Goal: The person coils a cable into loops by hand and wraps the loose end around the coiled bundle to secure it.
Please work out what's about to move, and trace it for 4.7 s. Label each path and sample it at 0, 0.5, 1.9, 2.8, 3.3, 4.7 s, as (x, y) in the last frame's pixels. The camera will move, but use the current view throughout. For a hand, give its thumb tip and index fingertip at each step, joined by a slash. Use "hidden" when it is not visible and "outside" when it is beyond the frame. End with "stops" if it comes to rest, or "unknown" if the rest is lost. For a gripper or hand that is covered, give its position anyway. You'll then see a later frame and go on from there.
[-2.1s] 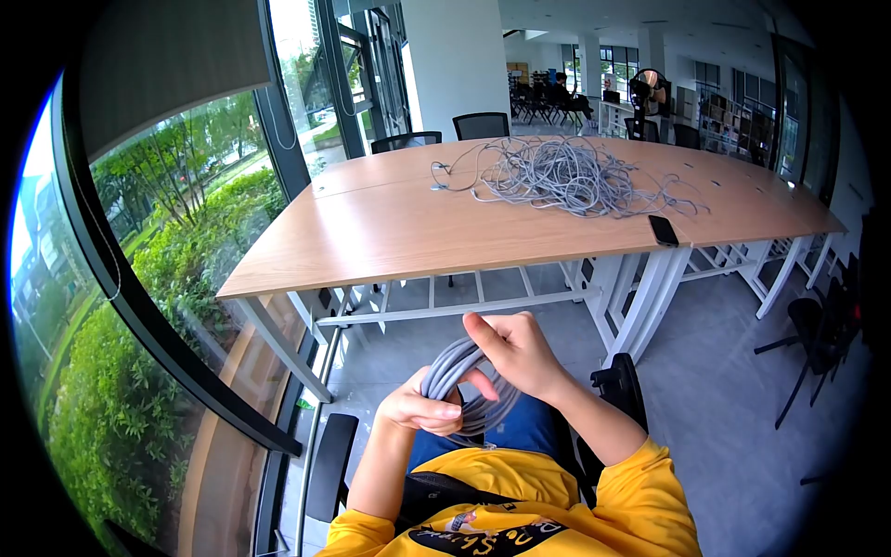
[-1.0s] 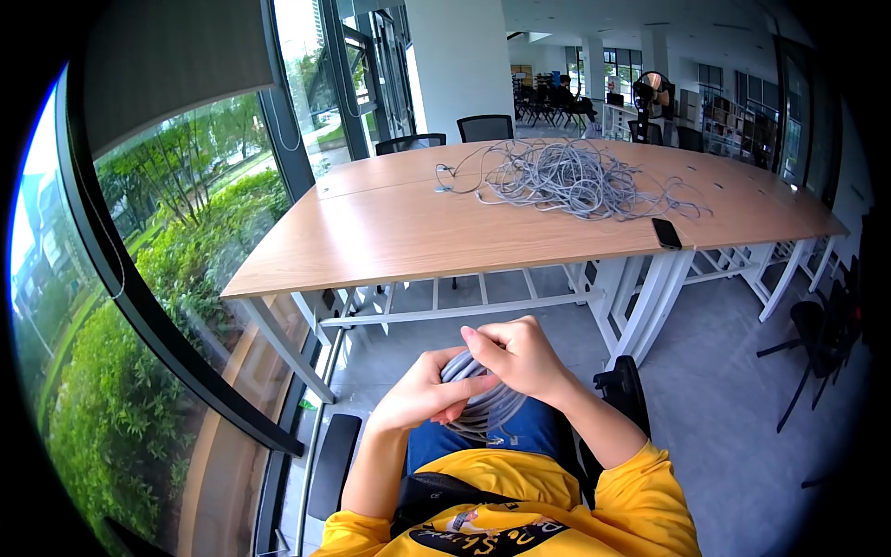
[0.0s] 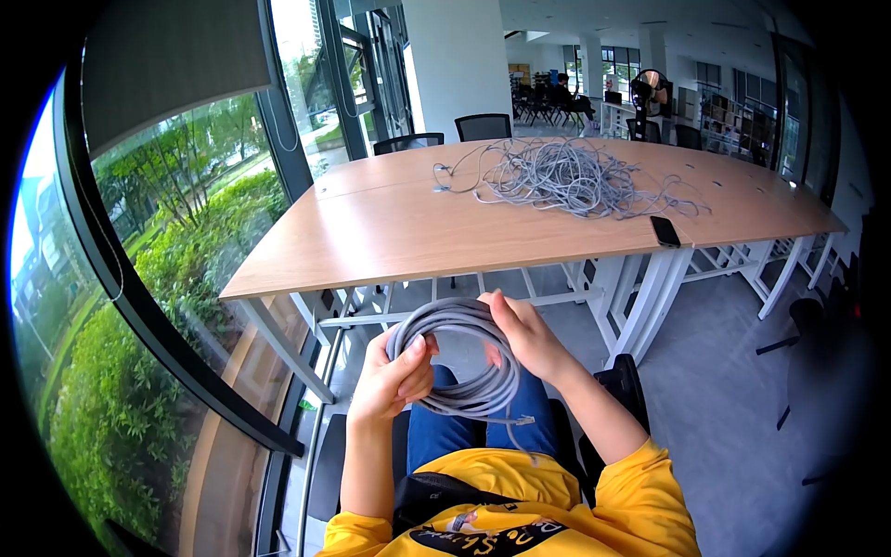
coiled gray network cable: (454, 356) (460, 370) (457, 342) (439, 342) (419, 338) (403, 328)
left hand: (416, 334)/(431, 350) (437, 357)/(436, 364) (441, 331)/(439, 335) (436, 341)/(425, 308) (409, 347)/(402, 304) (393, 339)/(378, 307)
right hand: (491, 295)/(472, 331) (480, 308)/(489, 302) (463, 347)/(467, 325) (477, 337)/(468, 343) (481, 353)/(477, 367) (514, 318)/(501, 328)

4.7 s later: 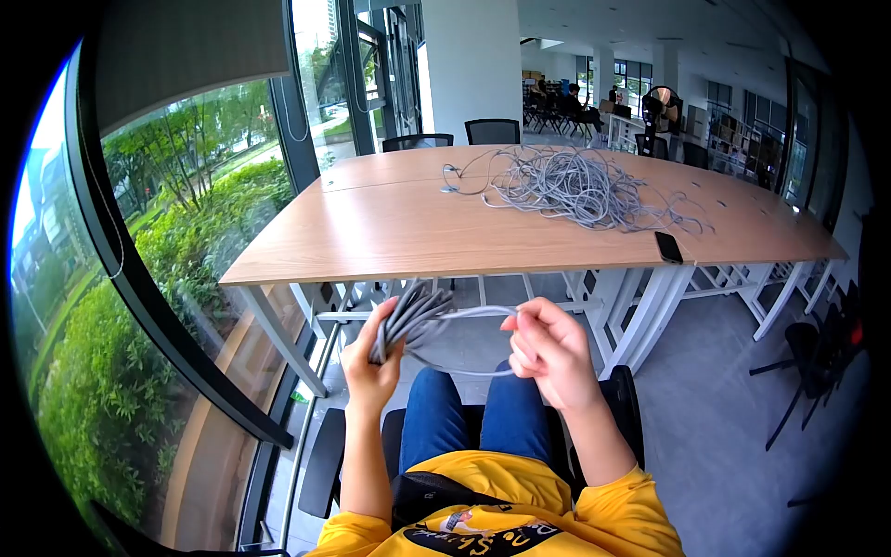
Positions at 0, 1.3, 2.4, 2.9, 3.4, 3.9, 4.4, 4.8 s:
coiled gray network cable: (414, 324) (453, 368) (456, 362) (464, 359) (476, 406) (450, 389) (467, 386) (435, 363)
left hand: (399, 336)/(388, 302) (449, 355)/(446, 334) (415, 340)/(426, 322) (445, 340)/(425, 305) (481, 392)/(472, 364) (427, 359)/(417, 355) (441, 348)/(442, 345) (402, 325)/(404, 333)
right hand: (527, 321)/(513, 331) (509, 308)/(530, 328) (477, 374)/(475, 319) (487, 345)/(480, 326) (483, 387)/(488, 366) (506, 347)/(500, 349) (511, 364)/(494, 351) (523, 333)/(531, 327)

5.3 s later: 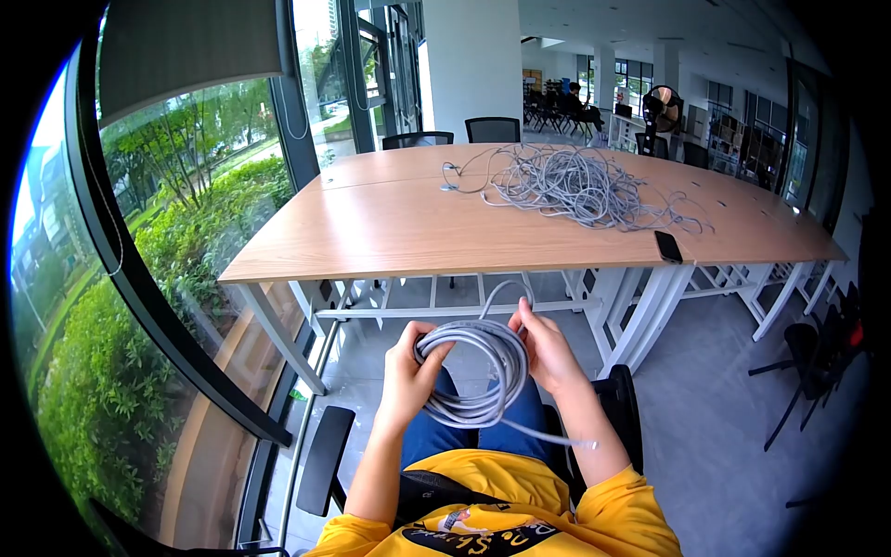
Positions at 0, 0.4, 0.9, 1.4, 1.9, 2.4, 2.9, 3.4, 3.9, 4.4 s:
coiled gray network cable: (471, 373) (467, 366) (462, 359) (449, 348) (415, 346) (447, 381) (441, 375) (457, 384) (466, 394) (477, 359)
left hand: (447, 343)/(439, 341) (438, 340)/(429, 335) (425, 336)/(419, 332) (414, 337)/(405, 325) (390, 327)/(378, 316) (450, 359)/(431, 347) (433, 349)/(420, 339) (453, 360)/(440, 346) (459, 371)/(453, 341) (454, 336)/(453, 336)
right hand: (527, 303)/(507, 332) (493, 359)/(483, 394) (505, 396)/(483, 395) (472, 383)/(471, 368) (495, 403)/(507, 422) (589, 286)/(588, 298) (532, 343)/(542, 346) (478, 339)/(494, 338) (474, 374)/(482, 383) (517, 334)/(506, 350)

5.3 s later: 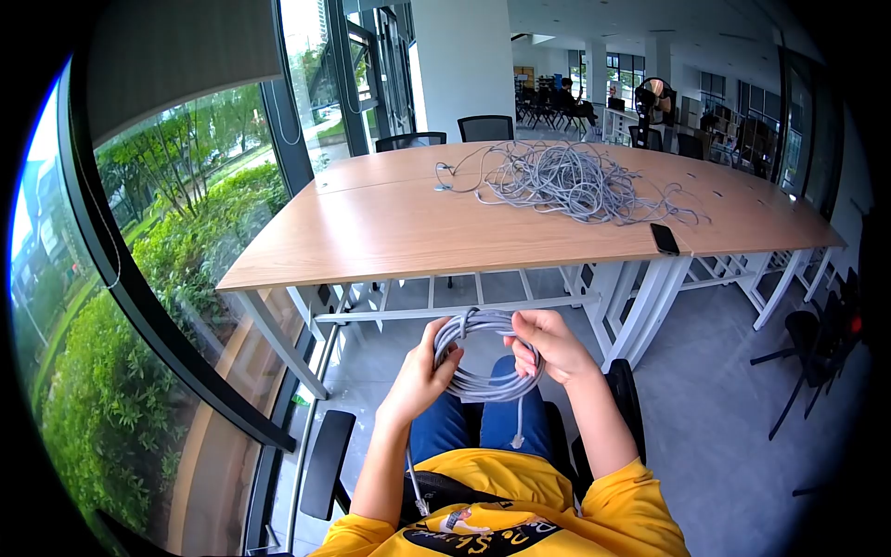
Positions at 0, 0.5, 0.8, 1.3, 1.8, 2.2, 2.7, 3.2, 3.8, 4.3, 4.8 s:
coiled gray network cable: (487, 356) (487, 365) (488, 388) (487, 399) (469, 391) (476, 390) (473, 378) (476, 382) (470, 372) (473, 382) (466, 377)
left hand: (460, 354)/(452, 326) (471, 361)/(443, 313) (471, 382)/(473, 357) (481, 388)/(478, 364) (458, 371)/(460, 355) (463, 374)/(463, 362) (454, 367)/(457, 311) (460, 368)/(477, 333) (451, 357)/(458, 327) (456, 367)/(466, 331) (450, 360)/(459, 337)
right hand: (513, 311)/(510, 342) (489, 328)/(502, 353) (461, 382)/(481, 372) (474, 357)/(496, 352) (512, 334)/(517, 324) (496, 330)/(495, 333) (498, 358)/(484, 374) (502, 378)/(489, 389) (474, 371)/(480, 334) (485, 379)/(483, 372) (463, 371)/(474, 334)

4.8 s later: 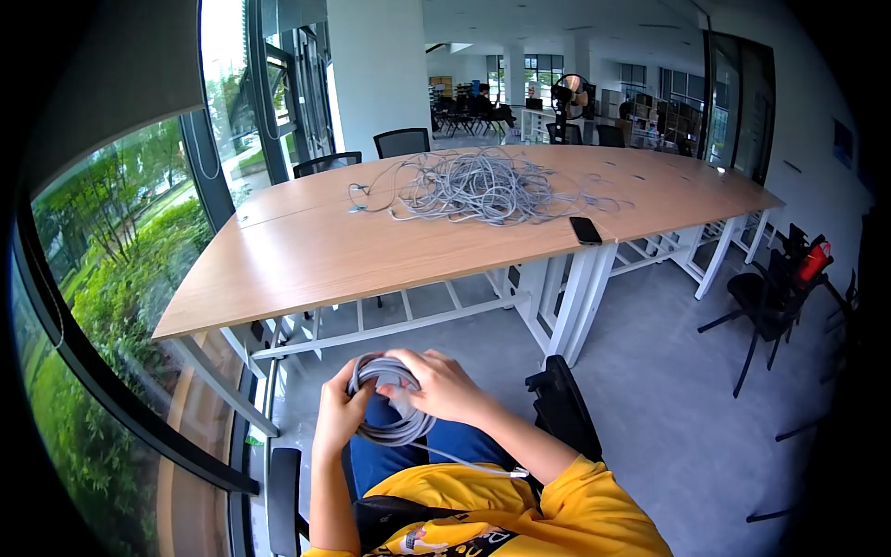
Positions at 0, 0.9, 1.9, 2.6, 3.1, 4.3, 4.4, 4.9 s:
left hand: (371, 386)/(376, 362) (362, 377)/(358, 356) (381, 376)/(374, 350) (381, 389)/(376, 370) (393, 391)/(382, 376) (383, 378)/(372, 369) (381, 378)/(370, 369) (389, 385)/(378, 376)
right hand: (384, 395)/(390, 357) (405, 373)/(392, 350) (419, 328)/(399, 346) (387, 372)/(382, 364) (395, 357)/(381, 357) (409, 344)/(407, 335) (413, 347)/(404, 323) (404, 350)/(399, 328)

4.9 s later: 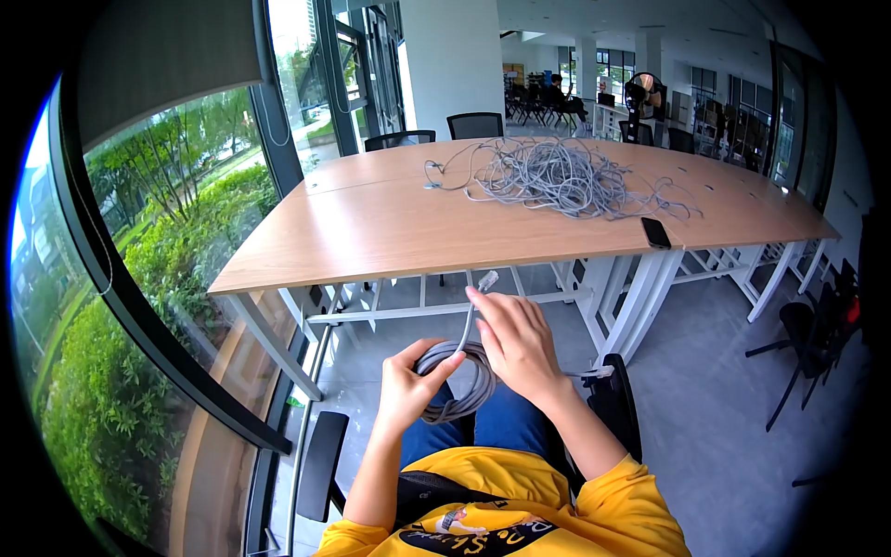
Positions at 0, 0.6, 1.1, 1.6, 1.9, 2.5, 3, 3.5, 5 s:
coiled gray network cable: (454, 382) (460, 386) (451, 386) (456, 384) (457, 385) (443, 367) (442, 365) (445, 365) (457, 376)
left hand: (461, 360)/(450, 350) (465, 364)/(459, 344) (441, 359)/(449, 347) (436, 350)/(443, 353) (439, 351)/(446, 356) (430, 340)/(433, 336) (428, 340)/(428, 334) (433, 346)/(433, 335) (455, 351)/(445, 333)
right hand: (484, 326)/(483, 303) (479, 335)/(478, 312) (477, 357)/(464, 307) (466, 351)/(460, 305) (476, 340)/(471, 308) (459, 369)/(453, 350) (454, 371)/(447, 352) (465, 351)/(460, 329) (460, 341)/(459, 330)

